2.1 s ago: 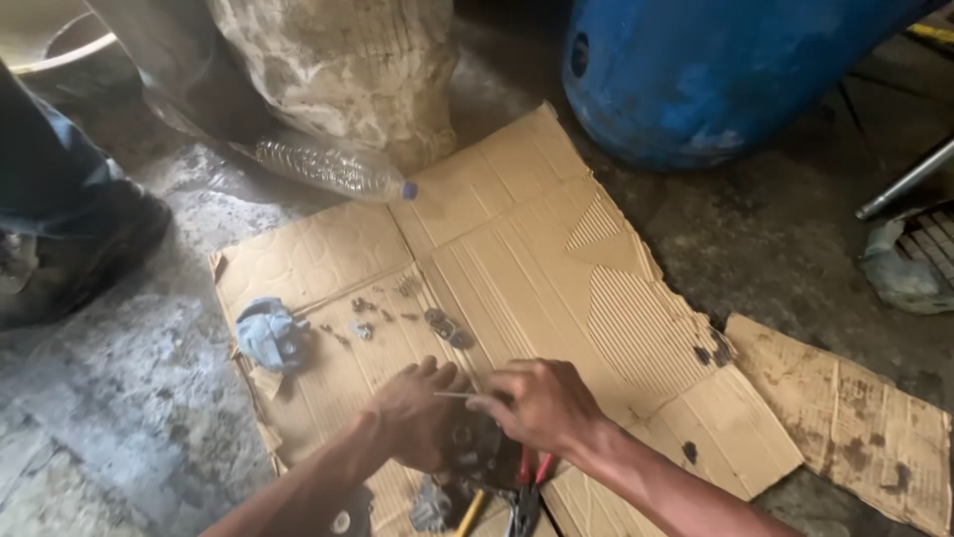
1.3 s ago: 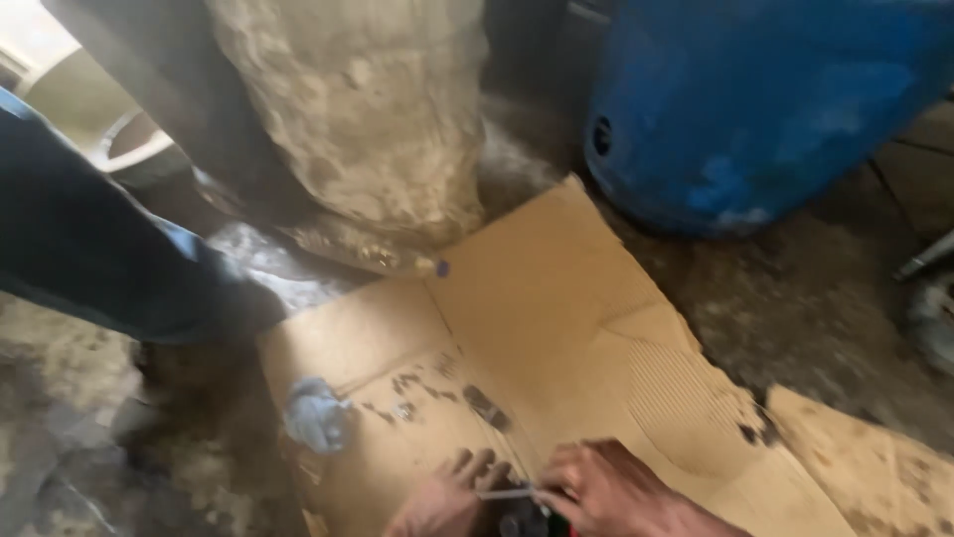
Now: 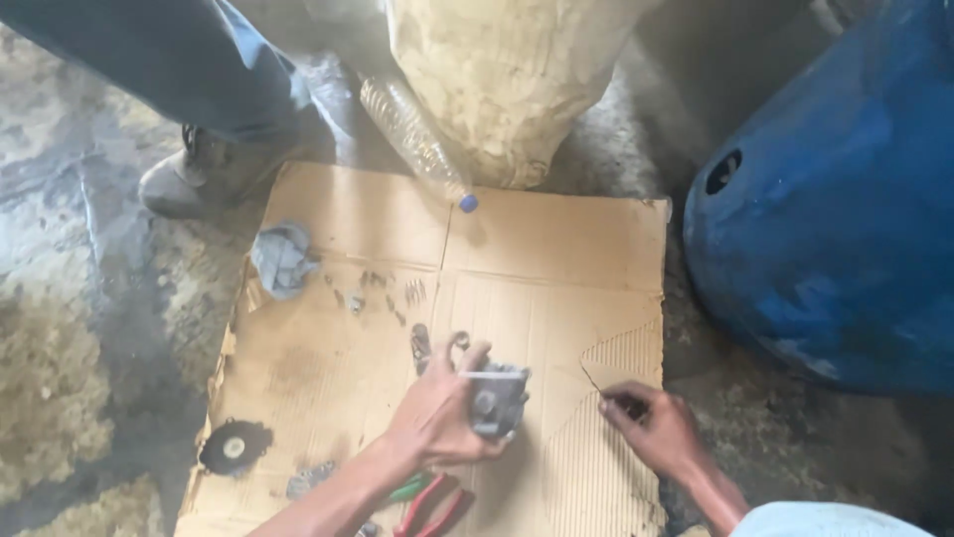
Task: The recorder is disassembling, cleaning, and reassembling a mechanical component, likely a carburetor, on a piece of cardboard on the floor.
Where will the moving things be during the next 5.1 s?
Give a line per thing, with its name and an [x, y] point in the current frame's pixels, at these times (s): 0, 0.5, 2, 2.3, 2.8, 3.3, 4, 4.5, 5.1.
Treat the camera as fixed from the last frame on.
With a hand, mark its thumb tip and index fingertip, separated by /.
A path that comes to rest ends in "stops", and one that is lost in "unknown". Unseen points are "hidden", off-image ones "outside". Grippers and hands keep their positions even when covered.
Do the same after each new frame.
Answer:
grey metal carburetor body: [492, 400] [498, 396] [498, 396] [489, 382] [504, 393] [507, 383] [508, 386] [520, 380] [517, 384]
L-shaped hex key: [495, 374] [509, 357] hidden hidden [517, 405] [498, 409] hidden hidden hidden
left hand: [495, 446]/[479, 345] [480, 445]/[458, 356] [356, 449]/[366, 389] [457, 447]/[436, 357] [477, 440]/[457, 345] [478, 439]/[459, 345] [469, 435]/[449, 367] stops
right hand: [603, 407]/[607, 397] [591, 388]/[601, 379] [617, 426]/[581, 394] [498, 349]/[446, 353] [542, 469]/[502, 427] [499, 409]/[509, 382] [505, 413]/[482, 374] [529, 441]/[477, 390] [551, 388]/[507, 346]

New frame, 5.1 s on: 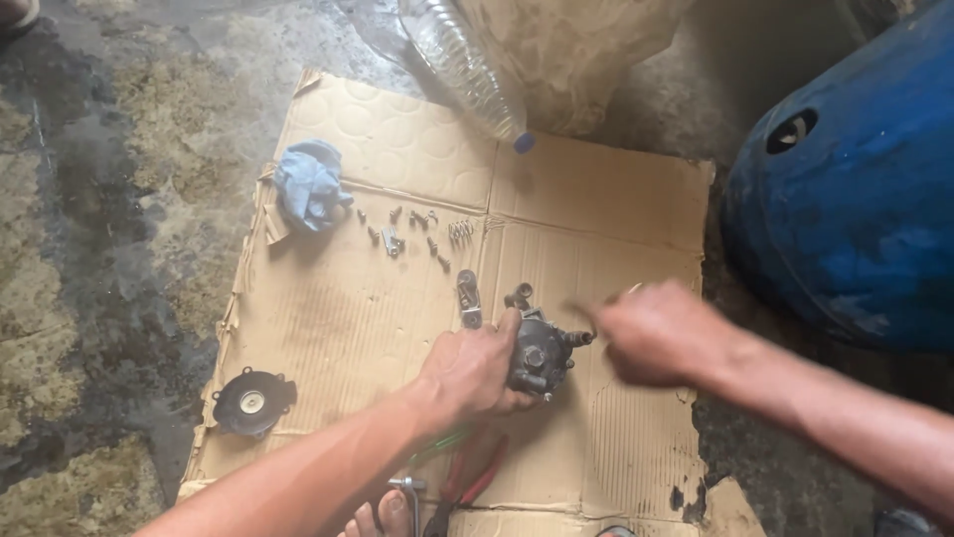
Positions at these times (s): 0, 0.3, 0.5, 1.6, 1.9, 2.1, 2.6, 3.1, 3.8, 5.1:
grey metal carburetor body: [537, 355] [541, 354] [539, 359] [534, 356] [541, 351] [541, 351] [536, 356] [534, 362] [540, 363] [530, 396]
L-shaped hex key: hidden [588, 367] hidden hidden [617, 324] [619, 315] [605, 343] hidden hidden hidden
left hand: [530, 404]/[503, 330] [534, 402]/[508, 326] [534, 405]/[507, 327] [530, 402]/[507, 316] [535, 399]/[511, 311] [532, 397]/[508, 318] [525, 405]/[505, 305] [524, 411]/[514, 296] [525, 419]/[528, 296] [505, 447]/[535, 331]
right hand: [629, 352]/[571, 308] [651, 417]/[585, 383] [634, 348]/[568, 315] [642, 359]/[550, 339] [678, 330]/[631, 302] [643, 393]/[634, 364] [590, 350]/[605, 338] [593, 337]/[606, 326] [587, 356]/[620, 327] [562, 427]/[555, 384]

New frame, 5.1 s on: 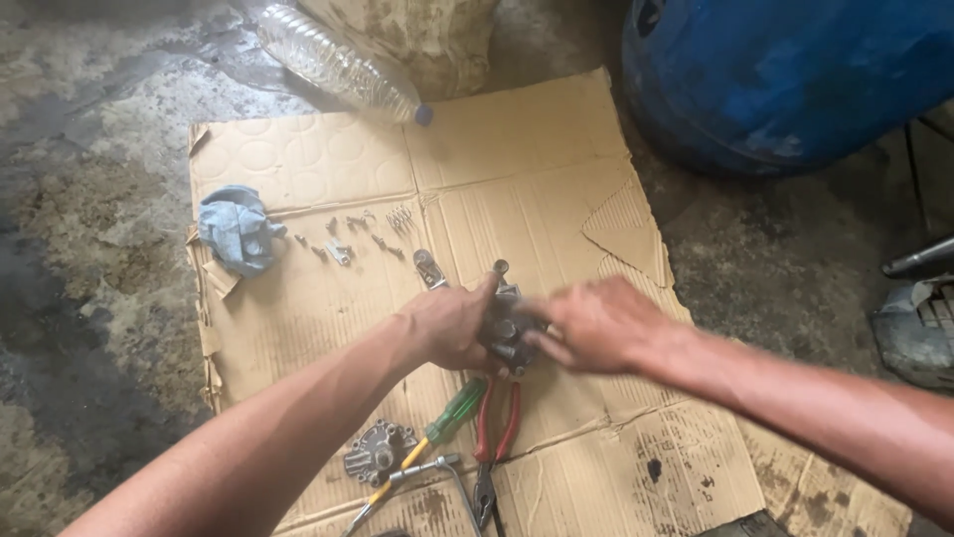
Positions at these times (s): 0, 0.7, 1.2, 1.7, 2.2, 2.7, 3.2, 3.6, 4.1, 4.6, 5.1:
grey metal carburetor body: [507, 328] [516, 331] [514, 329] [512, 321] [512, 323] [517, 321] [515, 325] [524, 326] [526, 325] [514, 326] [510, 318]
L-shaped hex key: hidden hidden hidden [561, 336] [562, 276] [579, 310] [590, 344] [608, 368] [628, 395] stops
left hand: [501, 378]/[489, 273] [505, 380]/[490, 280] [503, 379]/[488, 289] [502, 375]/[485, 282] [503, 376]/[488, 284] [506, 374]/[487, 284] [507, 376]/[490, 268] [524, 393]/[507, 272] [522, 383]/[519, 286] [492, 301]/[535, 325] [494, 274]/[481, 293]
right hand: [539, 339]/[522, 309] [573, 331]/[533, 288] [608, 374]/[529, 338] [633, 373]/[574, 352] [623, 303]/[549, 278] [608, 346]/[609, 318] [577, 332]/[583, 322] [647, 332]/[642, 330] [640, 347]/[638, 331] [579, 371]/[567, 302] [558, 369]/[560, 333]

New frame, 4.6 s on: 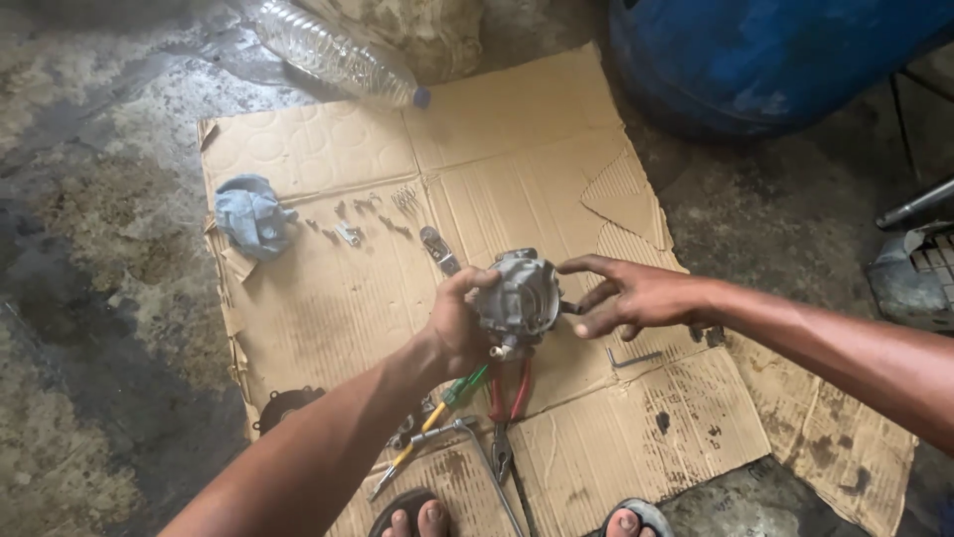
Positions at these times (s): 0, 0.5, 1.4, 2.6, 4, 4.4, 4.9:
grey metal carburetor body: [516, 298] [513, 294] [542, 313] [535, 348] [531, 341] stops
small silver metal lever: [347, 234] [347, 234] [347, 234] [347, 234] [347, 234] [347, 234] [367, 251]
left hand: [492, 272]/[536, 296] [493, 248]/[482, 270] [534, 382]/[490, 374] [478, 380]/[474, 374] [377, 323]/[367, 302] [382, 348]/[364, 343] [401, 234]/[385, 205]
right hand: [580, 334]/[566, 272] [561, 337]/[562, 305] [555, 303]/[574, 275] [565, 343]/[570, 360] [615, 320]/[617, 297] [618, 328]/[617, 306] [612, 335]/[611, 313]

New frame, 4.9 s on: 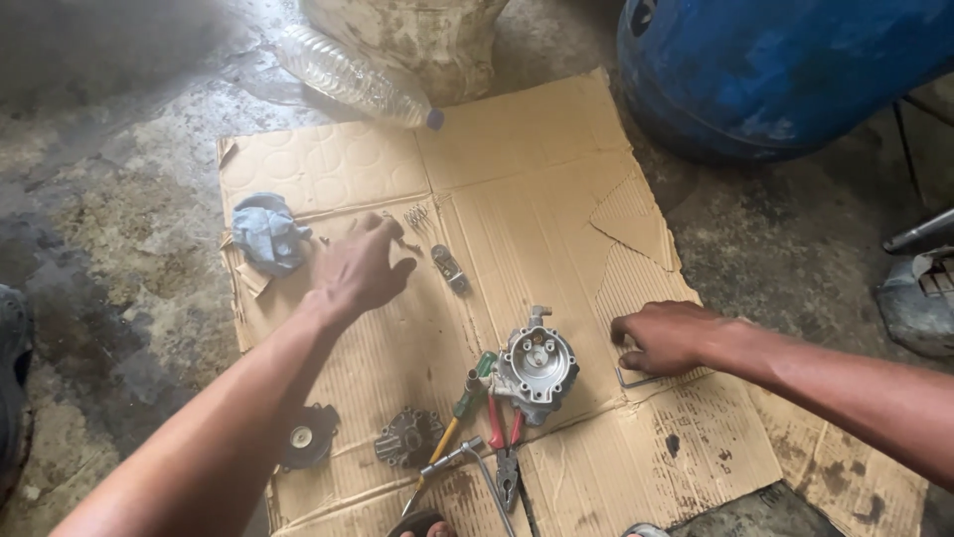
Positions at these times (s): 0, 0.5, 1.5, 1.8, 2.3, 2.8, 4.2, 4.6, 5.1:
small silver metal lever: [378, 279] [395, 296] hidden hidden hidden hidden hidden hidden hidden
left hand: [411, 263]/[394, 233] [379, 294]/[385, 287] [414, 321]/[404, 320] [385, 261]/[398, 257] [376, 218]/[339, 219] [362, 207]/[340, 215] [360, 226]/[328, 224] [361, 231]/[327, 231] [368, 232]/[331, 233]
right hand: [624, 364]/[622, 340] [618, 369]/[616, 346] [617, 364]/[613, 343] [616, 363]/[617, 346] [608, 360]/[616, 343] [607, 358]/[612, 340] [600, 357]/[605, 337] stops

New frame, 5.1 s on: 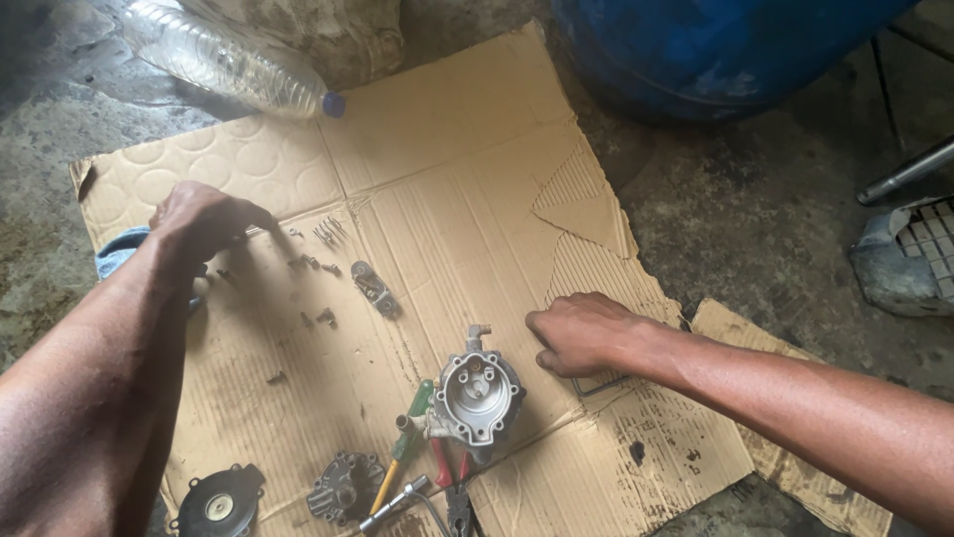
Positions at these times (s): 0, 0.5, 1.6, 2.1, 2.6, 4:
small silver metal lever: hidden hidden [487, 393] [471, 441] [467, 448] [484, 482]
thin metal pivot pin: hidden hidden [501, 386] [487, 416] [491, 440] hidden
left hand: [278, 231]/[233, 235] [269, 233]/[241, 239] [479, 391]/[486, 384] [421, 438]/[435, 412] [465, 462]/[472, 430] [480, 465]/[500, 465]
right hand: [544, 360]/[551, 335] [544, 361]/[551, 337] [505, 385]/[510, 364] [512, 414]/[500, 407] [513, 442]/[503, 436] [496, 471]/[481, 448]

